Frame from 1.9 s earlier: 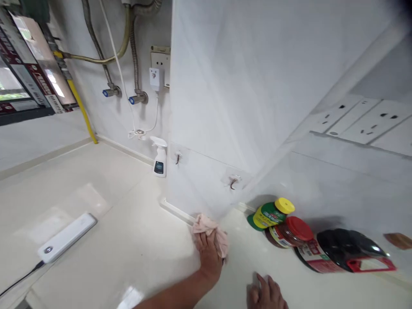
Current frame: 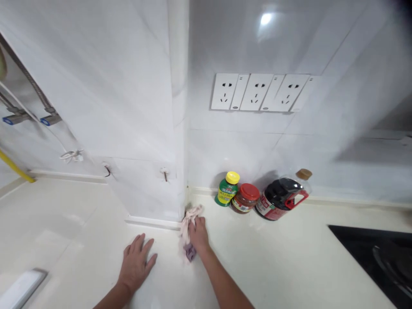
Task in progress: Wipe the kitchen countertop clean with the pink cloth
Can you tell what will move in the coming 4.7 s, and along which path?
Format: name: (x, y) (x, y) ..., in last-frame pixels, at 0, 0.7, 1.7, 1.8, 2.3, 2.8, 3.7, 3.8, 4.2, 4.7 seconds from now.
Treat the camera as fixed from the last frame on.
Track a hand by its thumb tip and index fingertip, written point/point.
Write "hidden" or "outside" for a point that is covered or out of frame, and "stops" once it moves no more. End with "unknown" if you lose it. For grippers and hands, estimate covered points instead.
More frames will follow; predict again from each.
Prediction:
pink cloth with purple print: (190, 232) (206, 204) (206, 248) (238, 247) (278, 272) (163, 257) outside outside outside outside
left hand: (151, 253)/(152, 241) (152, 254)/(152, 242) (148, 250)/(151, 240) (148, 250)/(152, 241) (148, 251)/(152, 242) (115, 276)/(119, 260) outside/(119, 295) outside/(120, 295) stops
right hand: (192, 221)/(189, 216) (198, 206)/(199, 198) (199, 256)/(197, 240) (231, 246)/(231, 233) (262, 258)/(269, 248) (149, 257)/(156, 240) outside outside outside outside

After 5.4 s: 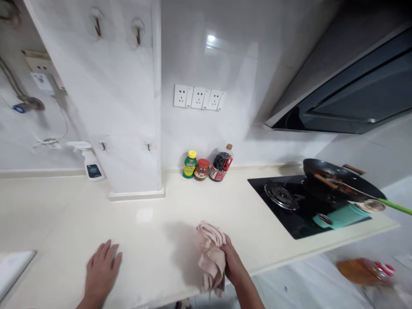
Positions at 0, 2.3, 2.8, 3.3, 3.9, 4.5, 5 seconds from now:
pink cloth with purple print: (211, 256) (256, 200) (292, 238) (194, 218) (285, 241) (221, 245) (245, 206)
right hand: (219, 244)/(215, 237) (250, 197)/(252, 195) (281, 229)/(289, 231) (185, 230)/(184, 218) (274, 235)/(279, 233) (219, 261)/(215, 247) (233, 199)/(239, 197)

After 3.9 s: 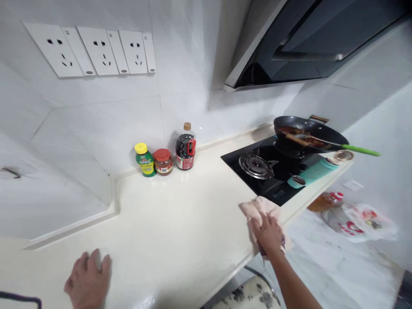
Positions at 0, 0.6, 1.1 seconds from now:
pink cloth with purple print: (264, 222) (198, 256) (220, 193)
left hand: (104, 257)/(96, 252) (102, 261)/(96, 255) (100, 265)/(96, 258)
right hand: (252, 220)/(257, 213) (196, 278)/(190, 262) (206, 190)/(213, 184)

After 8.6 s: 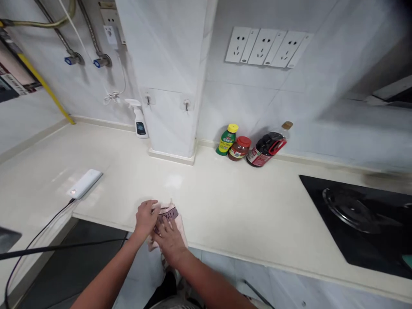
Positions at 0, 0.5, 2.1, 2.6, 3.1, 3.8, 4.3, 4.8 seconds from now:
pink cloth with purple print: (166, 223) (263, 248) (322, 272) (327, 264) (331, 257) (183, 214) (298, 241) (174, 203)
right hand: (157, 244)/(149, 230) (266, 267)/(260, 245) (315, 277)/(336, 265) unknown

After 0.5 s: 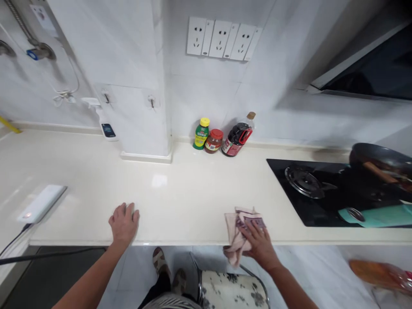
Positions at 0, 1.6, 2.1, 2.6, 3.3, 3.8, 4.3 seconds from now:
pink cloth with purple print: (243, 232) (290, 240) (292, 234) (295, 226) (164, 217) (270, 219) (154, 208)
right hand: (247, 248)/(240, 229) (285, 246)/(299, 232) unknown

